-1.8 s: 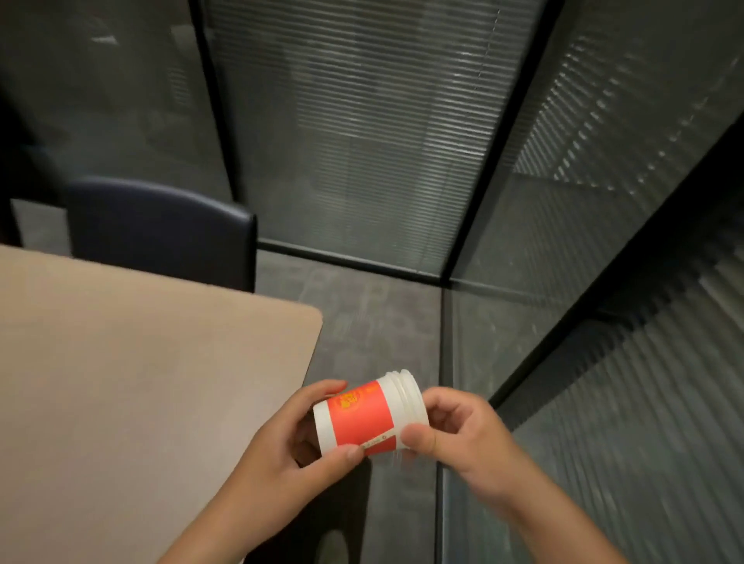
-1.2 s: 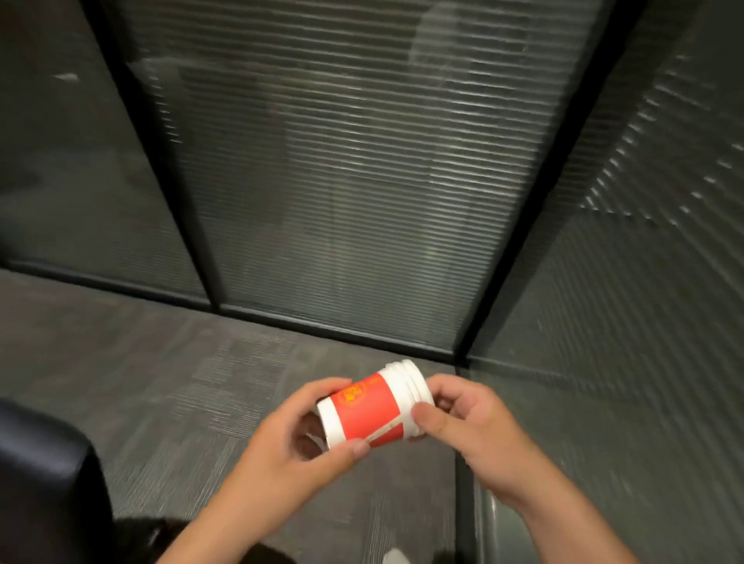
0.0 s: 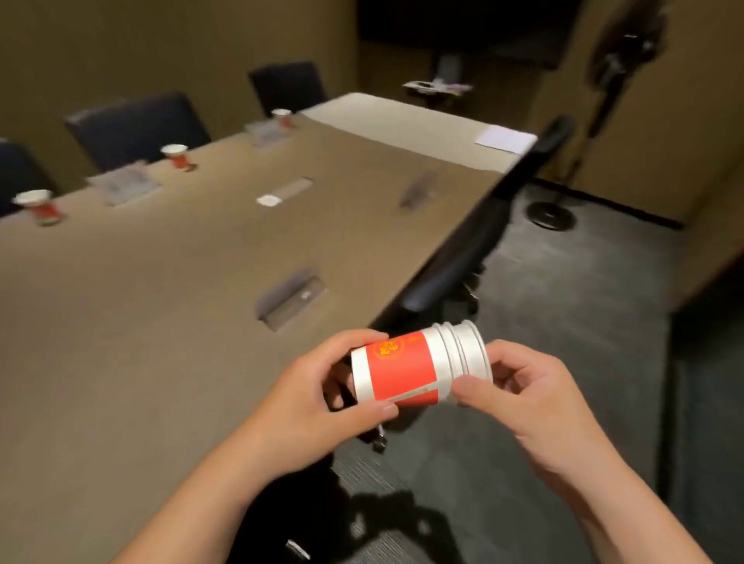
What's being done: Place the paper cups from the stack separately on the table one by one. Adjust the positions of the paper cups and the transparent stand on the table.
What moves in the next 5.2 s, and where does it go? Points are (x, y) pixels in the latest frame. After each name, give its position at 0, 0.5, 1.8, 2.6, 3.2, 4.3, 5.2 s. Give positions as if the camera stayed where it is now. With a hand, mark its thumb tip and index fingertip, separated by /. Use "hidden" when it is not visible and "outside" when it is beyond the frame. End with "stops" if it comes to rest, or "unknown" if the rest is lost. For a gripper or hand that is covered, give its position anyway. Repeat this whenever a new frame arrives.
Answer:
red and white paper cup: (405, 367) (179, 352) (308, 261) (386, 212) (448, 160) (445, 172) (440, 180)
red and white paper cup: (470, 355) (235, 267) (221, 355) stops
red and white paper cup: hidden hidden (332, 222) (386, 230) stops
transparent name stand: (418, 192) (418, 192) (418, 192) (418, 192) hidden (414, 195) (413, 210)
left hand: (394, 409)/(385, 341) (195, 368)/(163, 334) (327, 261)/(305, 235) (411, 209)/(395, 187) (467, 175)/(443, 162) (434, 174)/(415, 162) (429, 184)/(420, 180)
right hand: (443, 389)/(450, 378) (253, 262)/(244, 263) (350, 204)/(354, 193) (400, 206)/(387, 203) (473, 141)/(471, 140) (460, 161)/(440, 155) (451, 169)/(434, 161)

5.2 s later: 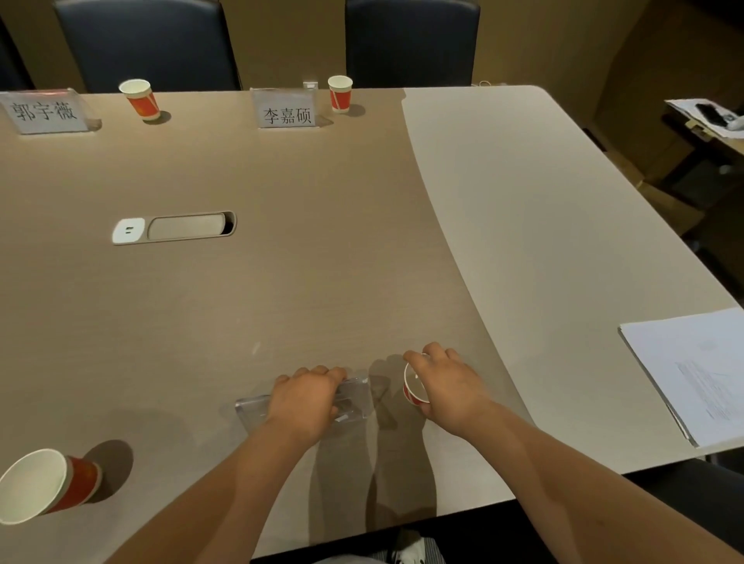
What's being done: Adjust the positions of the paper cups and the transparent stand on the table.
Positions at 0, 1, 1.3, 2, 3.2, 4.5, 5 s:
red and white paper cup: (48, 485) (48, 485) (33, 490) (48, 441) (34, 436) stops
left hand: (333, 403)/(341, 371) (10, 538)/outside outside outside outside outside unknown
right hand: (423, 403)/(407, 353) (145, 499)/(127, 432) (6, 551)/outside (7, 477)/(3, 424) outside outside unknown

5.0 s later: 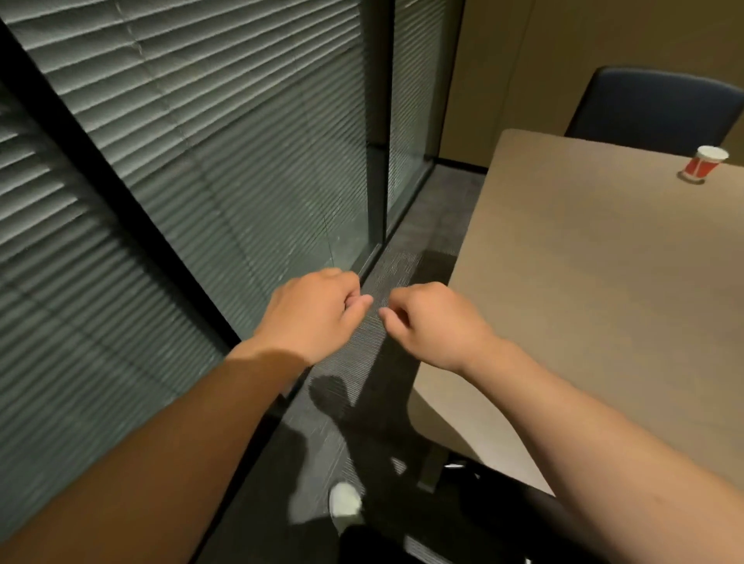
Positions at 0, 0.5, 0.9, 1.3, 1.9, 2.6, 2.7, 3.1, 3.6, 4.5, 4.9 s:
red and white paper cup: (703, 163) (703, 163) (703, 163) (703, 163) (703, 163) (703, 163) (703, 163) (703, 163) (710, 163) (702, 185) (699, 182)
left hand: (370, 293)/(351, 309) (368, 154)/(358, 159) (458, 94)/(453, 97) (531, 55)/(526, 59) (617, 30)/(613, 34) (719, 43)/(715, 47) (739, 46)/(737, 50) outside outside outside outside
right hand: (379, 310)/(399, 324) (382, 171)/(393, 184) (468, 110)/(475, 119) (536, 70)/(539, 77) (624, 38)/(624, 46) (713, 64)/(709, 72) (730, 68)/(726, 77) outside (727, 137)/outside (713, 161)/(727, 167) outside

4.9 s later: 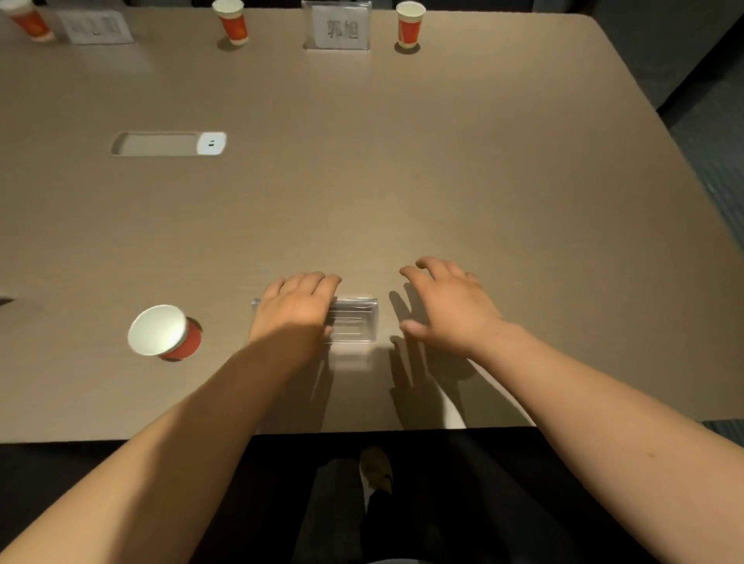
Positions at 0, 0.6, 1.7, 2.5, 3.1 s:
transparent name stand: (319, 319) (344, 318) stops
red and white paper cup: (164, 333) (164, 333) (141, 315) (153, 312) (153, 312)
left hand: (329, 322)/(335, 276) outside outside outside outside
right hand: (404, 323)/(406, 270) (79, 430)/(105, 433) (135, 341)/(128, 288) outside outside

